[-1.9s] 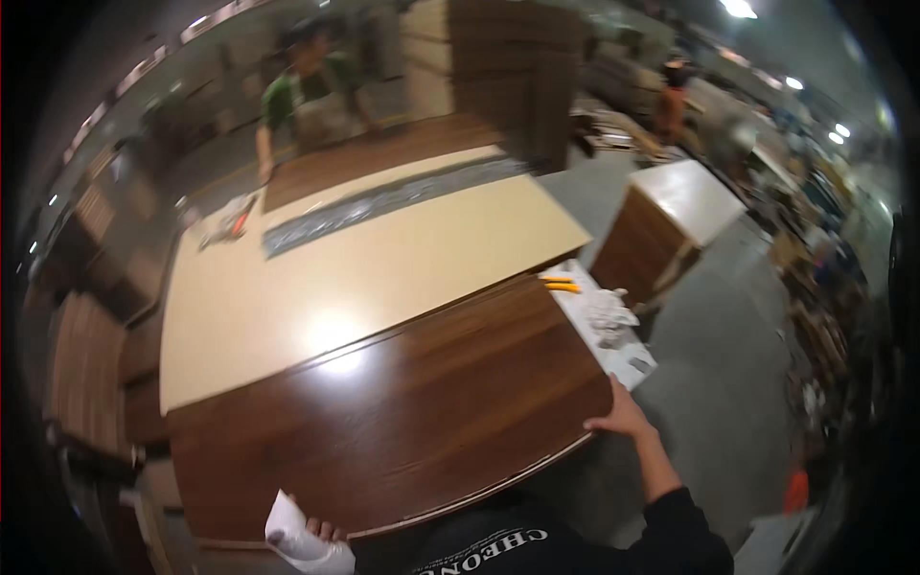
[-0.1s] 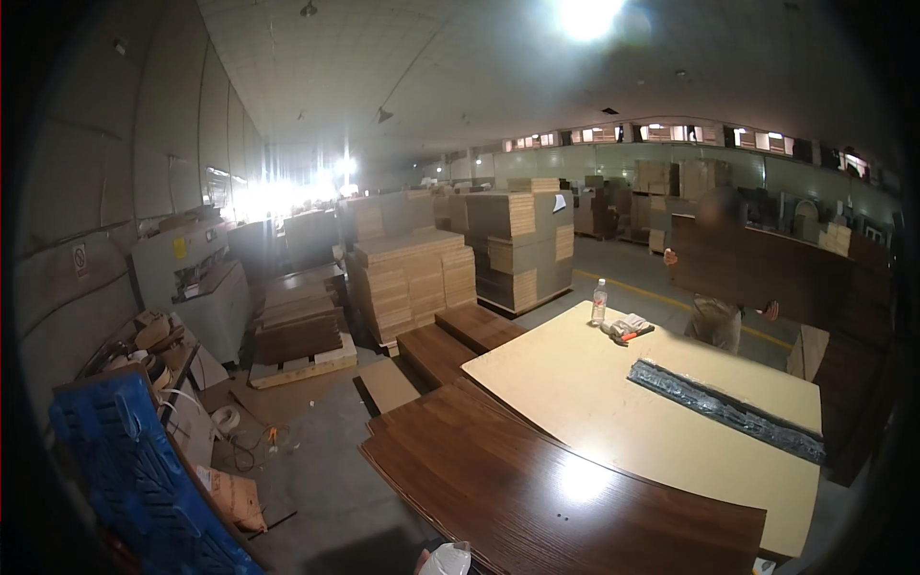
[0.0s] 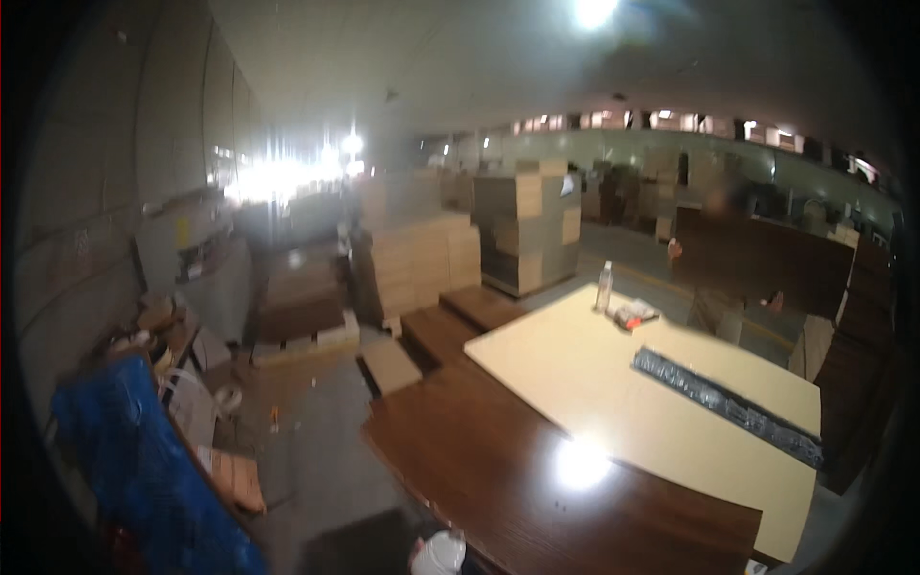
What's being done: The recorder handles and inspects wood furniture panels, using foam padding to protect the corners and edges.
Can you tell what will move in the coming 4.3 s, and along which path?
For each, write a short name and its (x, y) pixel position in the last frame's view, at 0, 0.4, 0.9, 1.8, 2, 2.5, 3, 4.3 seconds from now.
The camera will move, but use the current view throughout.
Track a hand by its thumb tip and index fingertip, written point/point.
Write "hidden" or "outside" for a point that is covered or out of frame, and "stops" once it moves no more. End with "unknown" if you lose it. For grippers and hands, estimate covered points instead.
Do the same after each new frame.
white plastic glue bag: (438, 555) (432, 555) (434, 540) (401, 530) (407, 535) (440, 539) (456, 536) (510, 496)
dark brown wood panel: (553, 489) (546, 505) (553, 496) (564, 493) (567, 493) (564, 476) hidden (597, 456)
left hand: (419, 539)/(447, 530) (403, 531)/(439, 529) (407, 520)/(440, 514) (372, 508)/(410, 504) (391, 514)/(418, 506) (417, 516)/(453, 513) (438, 514)/(469, 514) (494, 476)/(521, 474)

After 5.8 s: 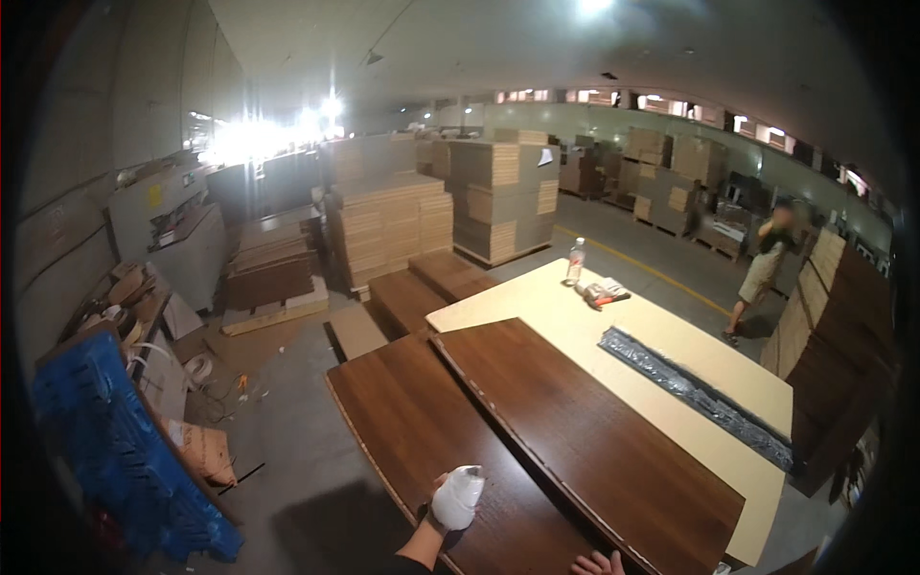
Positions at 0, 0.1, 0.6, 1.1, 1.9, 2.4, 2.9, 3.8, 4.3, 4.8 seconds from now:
white plastic glue bag: (457, 497) (464, 497) (463, 496) (457, 497) (440, 506) (442, 490) (480, 488) outside outside outside
dark brown wood panel: (589, 431) (589, 432) (586, 412) (604, 404) (599, 407) (629, 409) stops
left hand: (440, 474)/(471, 473) (449, 473)/(480, 475) (452, 471)/(482, 473) (444, 471)/(477, 471) (430, 479)/(469, 483) (440, 461)/(473, 468) (473, 502)/(480, 477) outside outside outside
right hand: (620, 550)/(591, 553) (625, 527)/(599, 525) (637, 492)/(613, 491) (643, 461)/(629, 450) (647, 463)/(634, 462) (676, 573)/(673, 569) unknown

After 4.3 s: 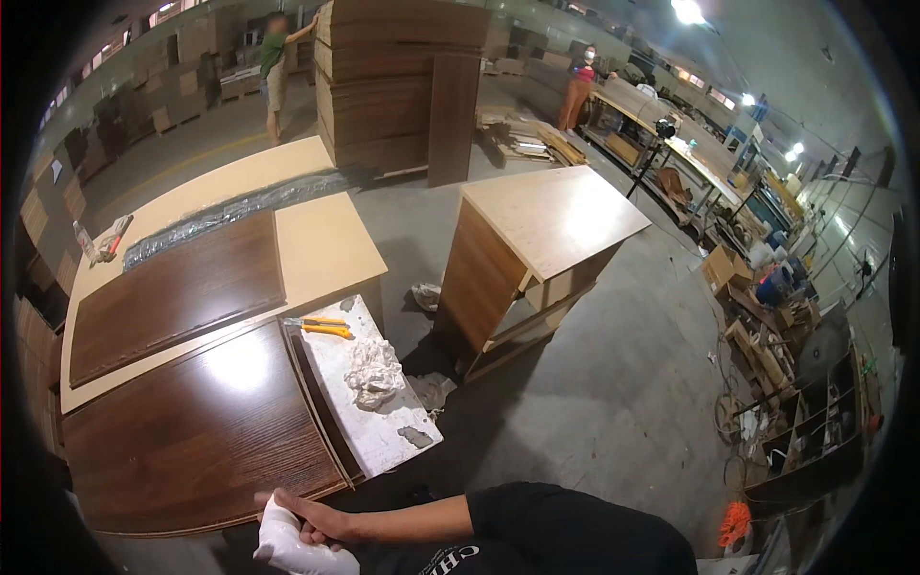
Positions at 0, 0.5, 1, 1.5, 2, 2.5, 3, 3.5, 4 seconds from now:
white plastic glue bag: (295, 543) (307, 564) (328, 543) (331, 531) (327, 526) (326, 527) (325, 528) (319, 530) (312, 532)
left hand: (285, 553)/(298, 533) outside/(274, 519) (316, 550)/(300, 537) (338, 531)/(297, 527) (340, 522)/(295, 521) (339, 524)/(294, 523) (335, 526)/(297, 527) (325, 526)/(293, 529) (314, 529)/(289, 532)
right hand: (282, 480)/(260, 486) (357, 473)/(350, 484) (256, 411)/(248, 383) stops

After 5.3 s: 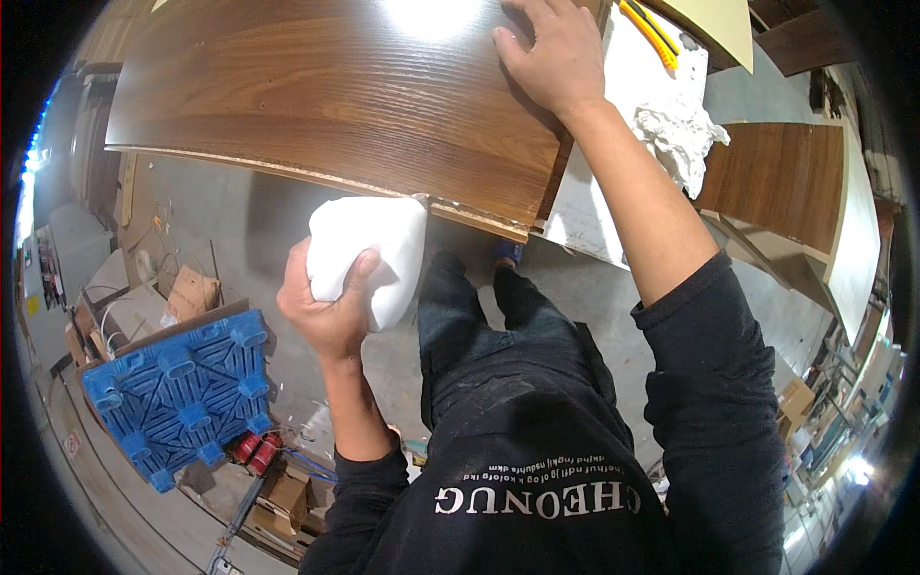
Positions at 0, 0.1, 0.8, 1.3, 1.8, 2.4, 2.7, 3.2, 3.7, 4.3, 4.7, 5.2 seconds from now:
white plastic glue bag: (369, 256) (362, 254) (342, 249) (329, 243) (309, 237) (289, 232) (279, 226) (268, 218) (251, 211) (237, 207) (228, 205) (214, 204)
left hand: (370, 249)/(330, 231) (364, 246)/(328, 232) (338, 239)/(307, 227) (327, 234)/(297, 225) (301, 224)/(281, 226) (276, 214)/(267, 223) (264, 210)/(257, 219) (258, 203)/(247, 207) (247, 201)/(232, 200) (234, 198)/(221, 195) (224, 195)/(212, 194) (208, 192)/(200, 196)

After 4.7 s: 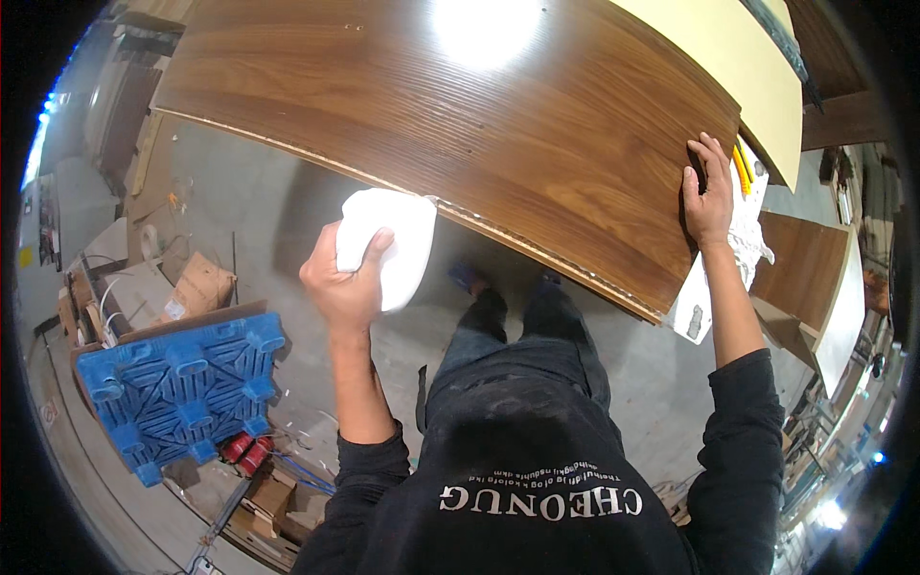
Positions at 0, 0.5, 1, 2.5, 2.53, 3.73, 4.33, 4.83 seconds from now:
white plastic glue bag: (388, 243) (361, 235) (346, 225) (280, 199) (279, 199) (234, 179) (214, 171) (200, 161)
left hand: (386, 231)/(362, 224) (357, 221)/(336, 220) (344, 213)/(321, 211) (272, 187)/(261, 194) (270, 186)/(260, 193) (227, 169)/(220, 177) (208, 162)/(204, 172) (194, 151)/(192, 162)

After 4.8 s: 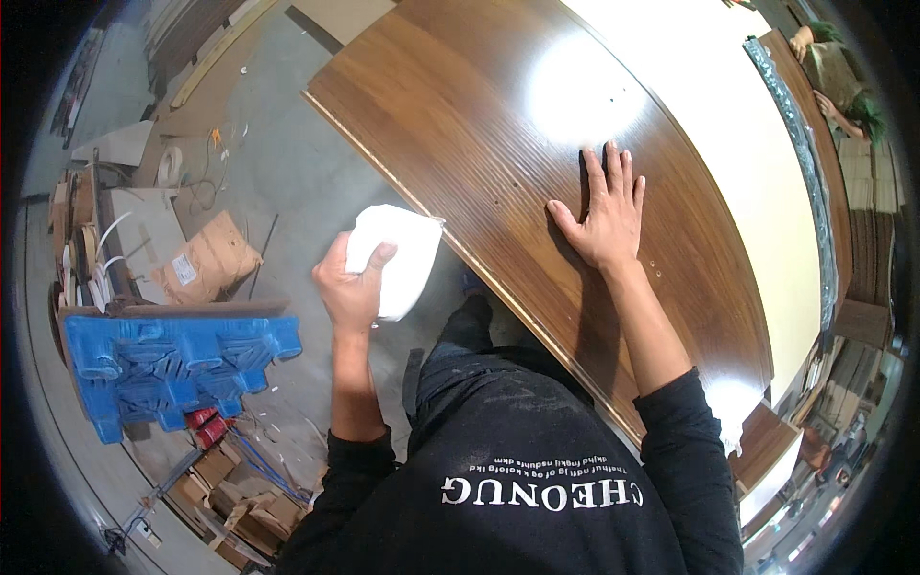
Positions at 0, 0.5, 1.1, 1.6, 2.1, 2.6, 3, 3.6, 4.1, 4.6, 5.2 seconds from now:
white plastic glue bag: (397, 257) (362, 223) (339, 200) (322, 172) (306, 153) (298, 140) (288, 136) (281, 128) (276, 123) (273, 194) (425, 374)
left hand: (392, 240)/(373, 243) (356, 204)/(341, 208) (331, 177)/(318, 184) (315, 149)/(302, 159) (301, 129)/(292, 139) (289, 116)/(281, 124) (276, 112)/(270, 118) (269, 102)/(262, 109) (266, 96)/(257, 104) (234, 208)/(248, 160) (351, 392)/(435, 321)

